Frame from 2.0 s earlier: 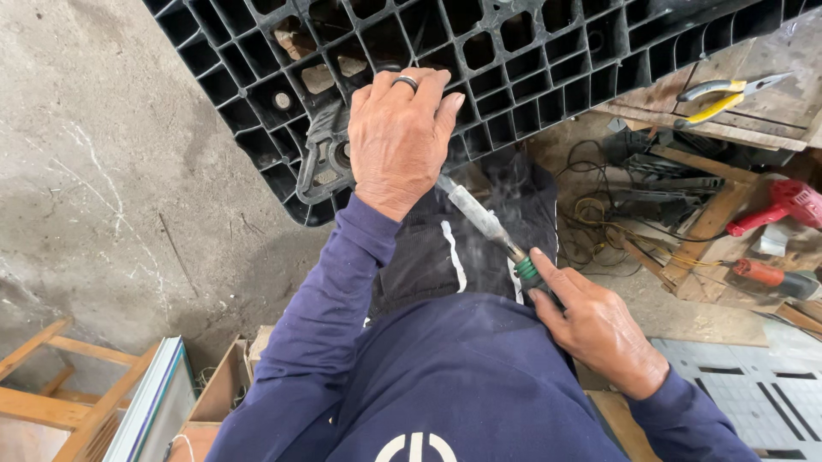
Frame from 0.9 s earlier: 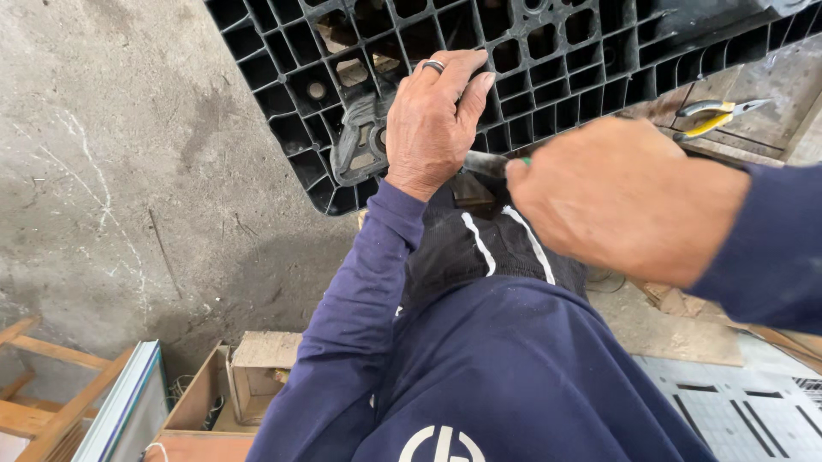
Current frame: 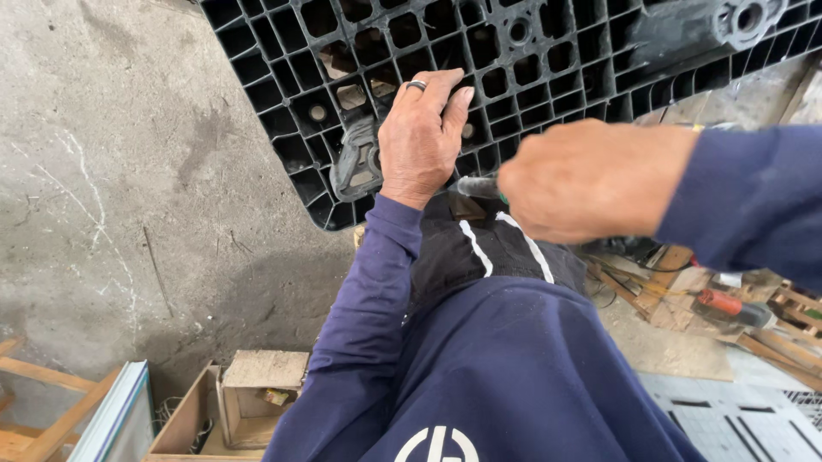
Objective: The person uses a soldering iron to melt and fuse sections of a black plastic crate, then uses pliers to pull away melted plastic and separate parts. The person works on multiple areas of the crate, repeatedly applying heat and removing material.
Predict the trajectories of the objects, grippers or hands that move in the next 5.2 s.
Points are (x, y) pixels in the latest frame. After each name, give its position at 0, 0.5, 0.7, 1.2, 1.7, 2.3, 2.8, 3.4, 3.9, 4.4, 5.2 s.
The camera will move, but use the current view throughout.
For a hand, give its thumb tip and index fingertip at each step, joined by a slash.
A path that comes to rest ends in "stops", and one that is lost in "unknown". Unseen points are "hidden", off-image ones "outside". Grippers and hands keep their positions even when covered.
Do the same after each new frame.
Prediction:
green-handled soldering iron: (488, 187) (511, 186) (515, 188) (496, 190) (494, 209) (473, 251) (453, 250) (456, 247) (561, 258) (721, 152) (703, 111)
thin black plastic scrap: hidden hidden hidden hidden hidden (433, 106) (434, 105) (451, 94) (669, 224) hidden hidden
left hand: (469, 92)/(458, 75) (437, 86)/(422, 76) (427, 85)/(416, 78) (432, 89)/(423, 84) (438, 86)/(429, 81) (453, 85)/(447, 78) (456, 86)/(451, 78) (471, 82)/(465, 73) (681, 229)/(688, 218) (817, 230)/(818, 216) outside
right hand: (529, 206)/(554, 201) (589, 229)/(548, 192) (595, 232)/(569, 199) (576, 225)/(556, 199) (562, 236)/(546, 208) (530, 274)/(523, 237) (515, 274)/(508, 238) (548, 245)/(513, 240) (679, 305)/(672, 280) outside outside

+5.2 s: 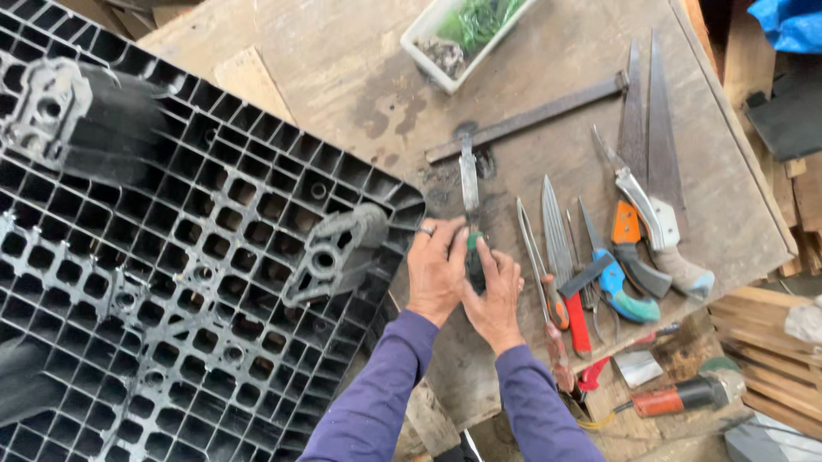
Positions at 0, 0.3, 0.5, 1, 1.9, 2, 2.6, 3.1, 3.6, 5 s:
green-handled soldering iron: (473, 221) (463, 232) (473, 227) (488, 241) (526, 181) stops
small crumpled gray rag: (441, 54) (422, 21) (420, 8) outside (386, 376) (342, 437) outside outside outside outside
left hand: (462, 230)/(462, 218) (443, 54)/(444, 49) (436, 8)/(437, 12) outside (391, 357)/(400, 333) (353, 423)/(351, 388) outside outside outside outside
right hand: (461, 280)/(481, 239) (460, 272)/(484, 230) (463, 265)/(488, 221) (470, 273)/(494, 225) (485, 276)/(509, 229) (440, 310)/(452, 267) outside outside outside outside

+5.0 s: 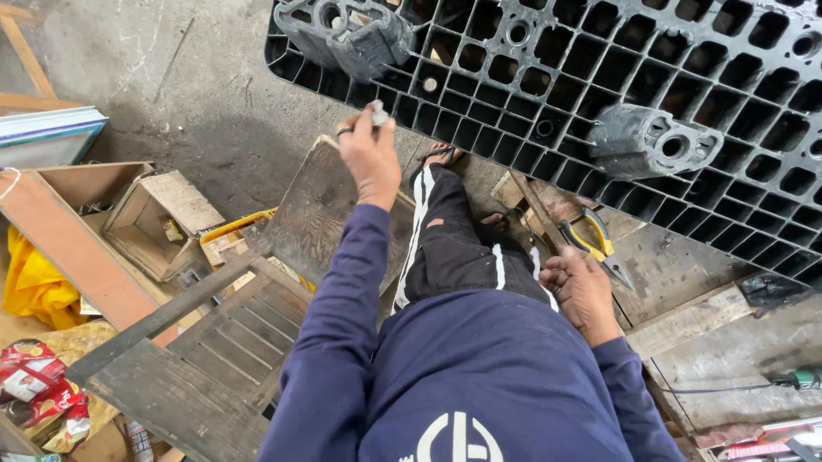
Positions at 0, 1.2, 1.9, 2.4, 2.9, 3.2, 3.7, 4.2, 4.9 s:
black plastic grid pallet: (584, 83) (584, 83) (584, 83) (584, 83) (584, 83) (584, 83) (584, 83) (769, 70) (712, 82)
yellow-handled pliers: (598, 246) (598, 246) (621, 287) (680, 398) outside outside outside stops
small crumpled gray rag: (378, 115) (389, 144) (425, 163) (658, 362) (682, 409) (713, 387) (795, 250) hidden hidden
thin black plastic scrap: (545, 248) (571, 240) hidden hidden hidden hidden hidden hidden hidden
left hand: (392, 122)/(375, 106) (400, 144)/(384, 120) (428, 172)/(429, 149) (645, 377)/(670, 365) (683, 429)/(689, 411) (711, 403)/(722, 392) (807, 261)/outside (815, 284)/outside (687, 288)/(708, 283)
right hand: (574, 248)/(561, 251) (588, 237)/(572, 241) (605, 286)/(589, 281) (635, 397)/(631, 386) outside outside outside outside outside

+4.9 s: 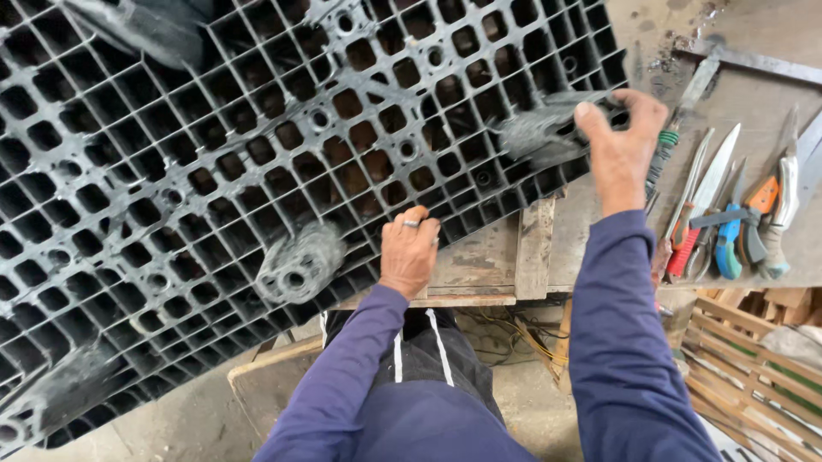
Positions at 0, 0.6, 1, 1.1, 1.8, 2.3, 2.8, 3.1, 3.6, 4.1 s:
black plastic grid pallet: (244, 160) (245, 144) (247, 149) (249, 153) (290, 183) (348, 180) (368, 160) (377, 150) (377, 135) (339, 126)
small crumpled gray rag: hidden hidden (369, 341) (414, 365) hidden hidden (425, 425) hidden hidden hidden
left hand: (435, 238)/(435, 224) (315, 317)/(314, 307) (388, 340)/(383, 332) (429, 363)/(425, 353) (495, 366)/(491, 354) (521, 378)/(515, 370) (441, 410)/(404, 411) (453, 390)/(378, 405) (451, 383)/(385, 381) (413, 409)/(354, 401)
right hand: (581, 113)/(614, 99) (454, 281)/(495, 266) (414, 362)/(446, 349) (414, 377)/(440, 359) (466, 148)/(489, 80) (436, 102)/(439, 22) (424, 152)/(414, 80) (434, 384)/(388, 353) (463, 383)/(397, 337) (465, 399)/(397, 367)

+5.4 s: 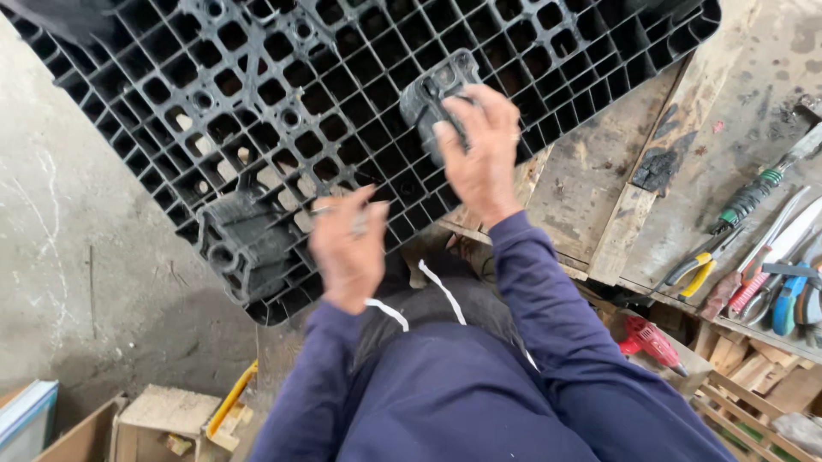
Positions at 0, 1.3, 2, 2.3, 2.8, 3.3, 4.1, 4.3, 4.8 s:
black plastic grid pallet: (334, 103) (406, 76) (401, 64) (419, 51) (386, 31) (376, 14) (438, 61) stops
small crumpled gray rag: (360, 223) hidden hidden hidden (357, 193) (357, 185) (445, 228) (453, 229) (608, 317)
left hand: (378, 215)/(367, 202) (449, 264)/(429, 203) (394, 236)/(395, 172) (417, 203)/(403, 128) (394, 191)/(361, 165) (379, 184)/(364, 171) (451, 247)/(445, 221) (465, 242)/(466, 225) (610, 338)/(613, 323)
right hand: (442, 126)/(448, 103) (495, 183)/(489, 158) (477, 145)/(471, 130) (481, 111)/(476, 92) (498, 169)/(510, 151) (503, 166)/(504, 148) (484, 199)/(490, 171) (472, 257)/(468, 238) (625, 328)/(640, 322)

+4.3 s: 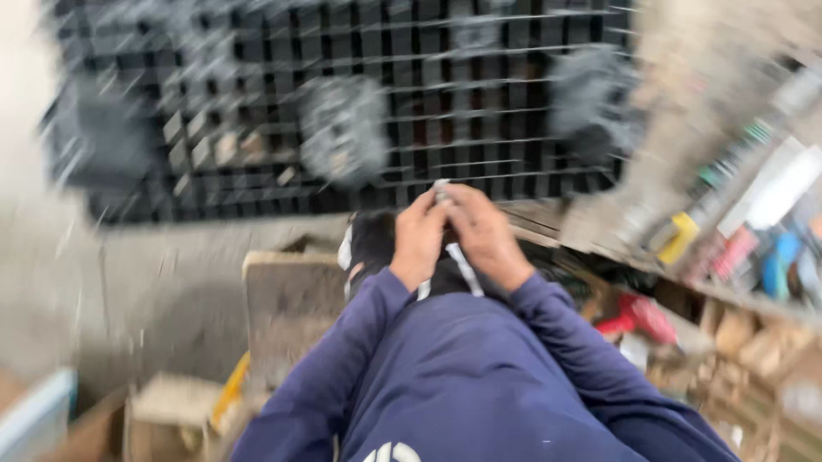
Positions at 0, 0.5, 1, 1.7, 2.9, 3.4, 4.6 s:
green-handled soldering iron: (745, 144) (745, 144) (745, 144) (745, 144) (746, 221) (539, 319) (462, 343)
small crumpled gray rag: (441, 193) (621, 275) (664, 260) (664, 260) (664, 260) (664, 260) hidden
flat dark gray plastic strip: outside outside outside outside (791, 277) (628, 291) (335, 351)
thin black plastic scrap: hidden hidden (655, 296) (753, 284) hidden hidden hidden
left hand: (448, 200)/(450, 185) (617, 291)/(622, 278) (660, 308)/(664, 295) (754, 317)/(750, 306) (685, 268)/(690, 273) (539, 289)/(561, 269) (348, 341)/(356, 315)
right hand: (450, 209)/(446, 190) (635, 281)/(651, 273) (714, 309)/(719, 303) (810, 308)/(816, 315) (774, 247)/(781, 255) (553, 334)/(551, 319) (396, 377)/(416, 350)

